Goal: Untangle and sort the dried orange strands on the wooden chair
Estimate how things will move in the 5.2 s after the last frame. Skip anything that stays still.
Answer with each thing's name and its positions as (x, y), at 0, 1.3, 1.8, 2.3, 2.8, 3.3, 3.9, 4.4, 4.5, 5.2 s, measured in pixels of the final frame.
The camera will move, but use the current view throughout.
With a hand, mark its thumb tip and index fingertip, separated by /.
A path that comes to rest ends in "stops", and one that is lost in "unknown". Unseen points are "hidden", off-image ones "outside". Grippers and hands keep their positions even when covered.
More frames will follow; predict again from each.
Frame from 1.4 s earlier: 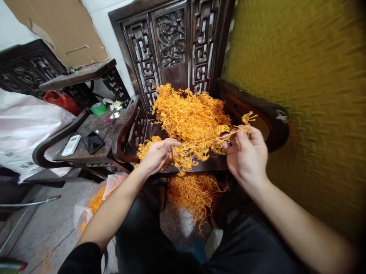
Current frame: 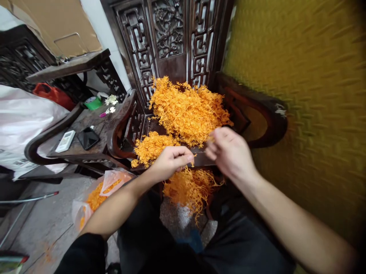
branched sprig of dried orange strands: (189, 172) (189, 154) (184, 158) (180, 153) (194, 165) (189, 159) (183, 160) (220, 137) (217, 134) (186, 153)
left hand: (196, 157)/(190, 164) (195, 147)/(183, 135) (180, 135)/(172, 128) (185, 131)/(175, 126) (198, 157)/(192, 142) (183, 143)/(176, 138) (187, 152)/(183, 127) (179, 158)/(182, 131) (178, 155)/(180, 128) (183, 151)/(179, 138)
right hand: (217, 129)/(218, 139) (197, 143)/(195, 149) (209, 137)/(216, 147) (187, 153)/(187, 150) (192, 152)/(196, 156) (212, 143)/(214, 143) (188, 158)/(182, 151) (241, 120)/(247, 127) (239, 120)/(243, 127) (198, 156)/(214, 167)

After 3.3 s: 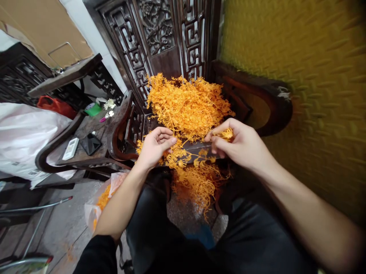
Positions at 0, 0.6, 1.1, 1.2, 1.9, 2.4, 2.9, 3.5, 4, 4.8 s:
branched sprig of dried orange strands: (188, 155) (181, 157) (217, 130) (213, 127) (184, 150) (188, 147) (198, 151) (188, 145) (195, 137) (186, 144)
left hand: (179, 140)/(173, 135) (183, 149)/(178, 123) (177, 155)/(178, 128) (176, 152)/(175, 125) (180, 148)/(176, 136) (190, 150)/(188, 141) (185, 147)/(177, 133) (191, 151)/(183, 128) (191, 154)/(184, 130) (189, 152)/(178, 117)
right hand: (210, 137)/(212, 137) (187, 154)/(181, 148) (237, 109)/(245, 116) (235, 110)/(241, 117) (197, 152)/(215, 161) (189, 143)/(190, 150) (210, 133)/(201, 125) (194, 148)/(194, 155) (240, 108)/(246, 122) (189, 148)/(191, 152)

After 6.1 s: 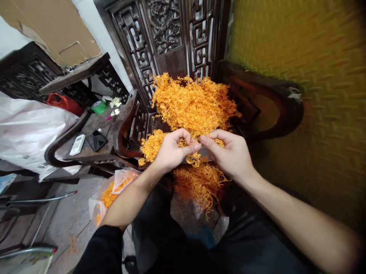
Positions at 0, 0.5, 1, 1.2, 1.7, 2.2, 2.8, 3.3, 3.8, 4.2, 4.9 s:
branched sprig of dried orange strands: (194, 155) (187, 153) (189, 142) (193, 140) (192, 141) (174, 142) (145, 120) (140, 109) (144, 91) (132, 61) (197, 142)
left hand: (206, 148)/(187, 146) (193, 135)/(177, 137) (191, 129)/(194, 128) (195, 131)/(194, 128) (193, 131)/(192, 127) (182, 123)/(173, 119) (143, 103)/(132, 108) (142, 96)/(127, 95) (144, 82)/(139, 84) outside (187, 129)/(209, 116)
right hand: (206, 130)/(209, 140) (190, 149)/(193, 154) (198, 144)/(194, 145) (192, 148)/(199, 153) (197, 139)/(199, 150) (172, 132)/(174, 135) (159, 147)/(162, 151) (160, 136)/(164, 132) (144, 129)/(150, 116) (152, 133)/(152, 135) (242, 115)/(218, 130)

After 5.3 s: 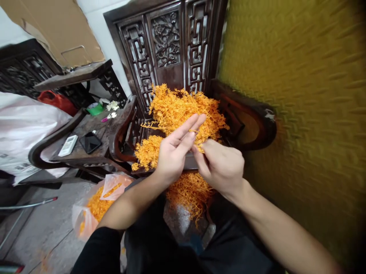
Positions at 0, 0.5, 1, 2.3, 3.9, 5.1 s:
branched sprig of dried orange strands: (197, 140) (121, 121) (177, 145) (217, 145) (193, 135) (194, 144)
left hand: (195, 130)/(202, 115) (68, 97)/(50, 64) (137, 97)/(166, 76) (204, 157)/(208, 147) (188, 131)/(192, 134) (203, 140)/(190, 134)

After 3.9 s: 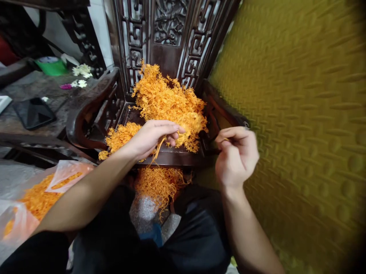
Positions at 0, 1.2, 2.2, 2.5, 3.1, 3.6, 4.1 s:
branched sprig of dried orange strands: (183, 133) (181, 143) (180, 146) (172, 124) (186, 146) (181, 155) (184, 152)
left hand: (179, 127)/(182, 132) (192, 141)/(178, 131) (184, 145)/(180, 148) (177, 127)/(162, 134) (189, 152)/(181, 151) (185, 148)/(171, 143) (182, 154)/(178, 145)

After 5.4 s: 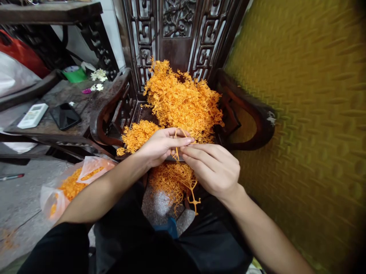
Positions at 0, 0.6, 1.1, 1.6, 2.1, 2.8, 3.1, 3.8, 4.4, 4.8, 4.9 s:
branched sprig of dried orange strands: (181, 152) (178, 140) (189, 144) (188, 144) (187, 143) (186, 145) (184, 140) (187, 142) (182, 140) (180, 142) (177, 141)
left hand: (193, 140)/(188, 137) (182, 126)/(175, 120) (197, 147)/(192, 143) (189, 136)/(186, 134) (192, 133)/(175, 130) (204, 138)/(175, 137) (193, 125)/(169, 126) (184, 131)/(172, 127) (180, 130)/(167, 126) (179, 129)/(168, 126) (174, 123)/(161, 120)
right hand: (188, 158)/(183, 159) (204, 153)/(198, 147) (198, 144)/(196, 141) (254, 121)/(250, 126) (201, 137)/(200, 153) (189, 146)/(199, 162) (190, 149)/(203, 164) (204, 133)/(202, 128) (198, 131)/(196, 123) (185, 133)/(192, 147) (188, 135)/(194, 149)

